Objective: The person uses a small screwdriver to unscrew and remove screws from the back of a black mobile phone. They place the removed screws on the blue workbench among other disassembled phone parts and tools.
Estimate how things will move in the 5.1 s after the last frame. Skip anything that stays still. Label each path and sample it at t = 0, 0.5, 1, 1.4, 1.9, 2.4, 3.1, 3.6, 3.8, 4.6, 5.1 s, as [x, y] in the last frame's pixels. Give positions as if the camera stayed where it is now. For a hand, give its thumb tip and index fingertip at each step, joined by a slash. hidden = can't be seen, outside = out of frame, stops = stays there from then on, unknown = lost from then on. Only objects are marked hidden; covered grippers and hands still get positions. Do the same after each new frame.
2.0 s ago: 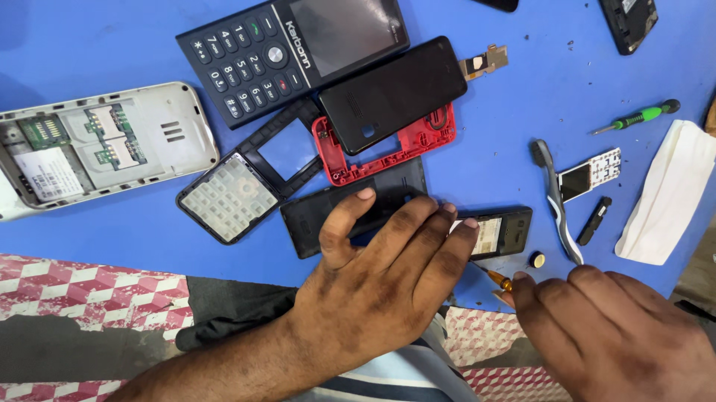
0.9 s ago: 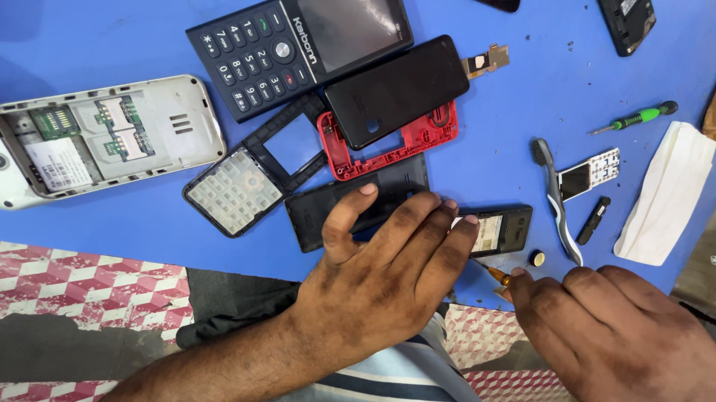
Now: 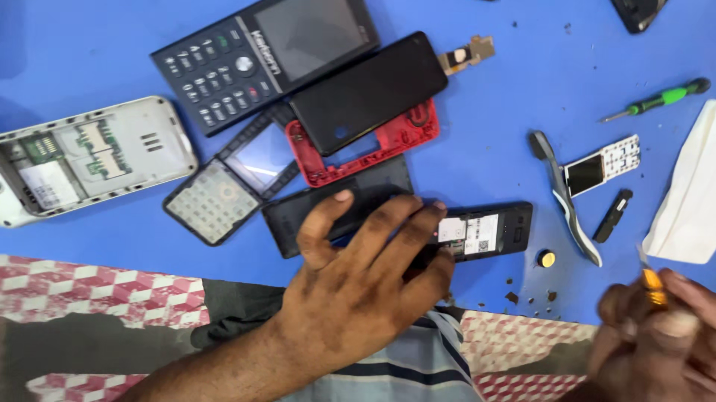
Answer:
orange precision screwdriver: [654, 290] [606, 277] [612, 314] [563, 290] [554, 262] [541, 266] [544, 276] [536, 271] [528, 276] [528, 271] [518, 275]
left hand: [430, 265]/[431, 263] [448, 263]/[447, 260] [452, 271]/[448, 251] [461, 281]/[450, 263] [469, 281]/[467, 249] [473, 273]/[491, 243] [455, 257]/[468, 235] [461, 256]/[458, 227] [455, 255]/[452, 233] [456, 260]/[456, 231] [450, 264]/[449, 236]
right hand: [637, 308]/[633, 292] [627, 301]/[616, 280] [617, 308]/[602, 307] [563, 309]/[537, 303] [515, 292]/[529, 270] [527, 308]/[546, 279] [532, 287]/[520, 246] [526, 283]/[515, 244] [503, 283]/[507, 250] [506, 274]/[512, 244] [496, 286]/[505, 250]

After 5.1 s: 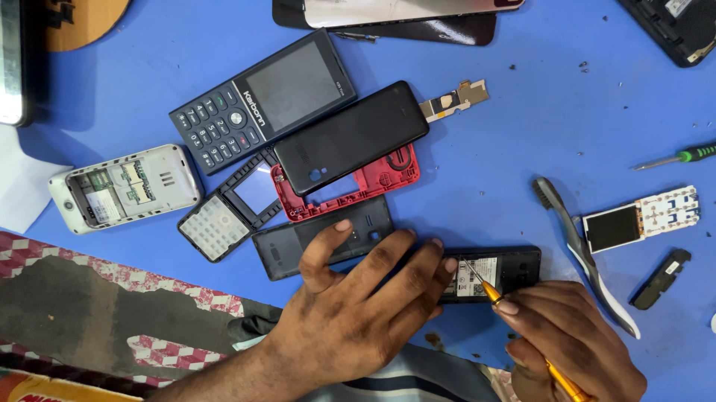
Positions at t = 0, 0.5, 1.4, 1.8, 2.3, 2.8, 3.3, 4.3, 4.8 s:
orange precision screwdriver: [526, 333] [521, 334] [606, 365] [712, 392] outside [643, 400] [613, 312] [581, 398] outside
left hand: [438, 307]/[437, 278] [434, 296]/[439, 274] [464, 349]/[464, 276] [579, 291]/[648, 261] [656, 77]/[647, 89] [649, 90]/[639, 94] [654, 81]/[655, 69] [479, 391]/[486, 355] outside/[474, 358]
right hand: [502, 340]/[510, 301] [503, 333]/[508, 305] [643, 392]/[617, 347] outside/[713, 365] outside [636, 393]/[654, 383] [625, 338]/[617, 313] outside/[603, 395] outside

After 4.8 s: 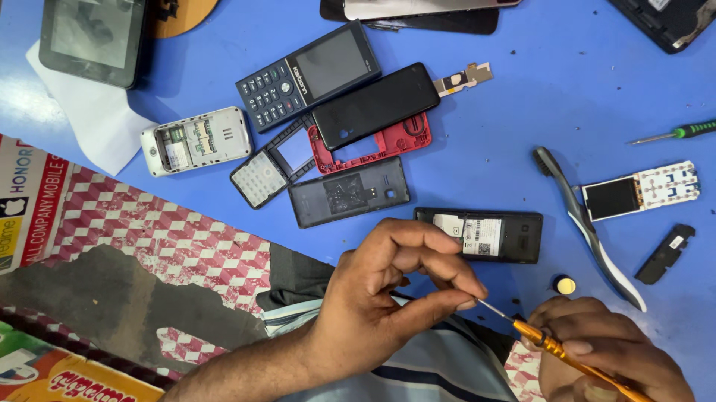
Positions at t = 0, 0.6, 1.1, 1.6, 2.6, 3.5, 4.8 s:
orange precision screwdriver: [559, 351] [553, 351] [549, 352] [549, 358] [561, 344] [539, 308] [528, 253]
left hand: [459, 298]/[447, 246] [459, 297]/[441, 243] [463, 296]/[444, 245] [465, 299]/[444, 263] [481, 279]/[501, 261] [443, 277]/[462, 211] [403, 233]/[408, 217]
right hand: [591, 373]/[580, 342] [582, 369]/[567, 341] [564, 371]/[557, 344] [560, 371]/[559, 350] [539, 322]/[551, 313] [524, 294]/[532, 302] [512, 252]/[533, 253]

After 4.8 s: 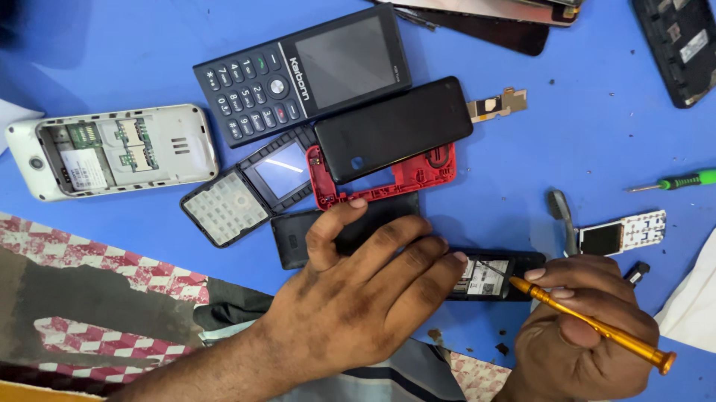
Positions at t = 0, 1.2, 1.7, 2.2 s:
orange precision screwdriver: [576, 315] [555, 319] [555, 322] [557, 325]
right hand: [574, 326]/[567, 303] [546, 328]/[563, 303] [546, 336]/[557, 305] [538, 328]/[556, 308]

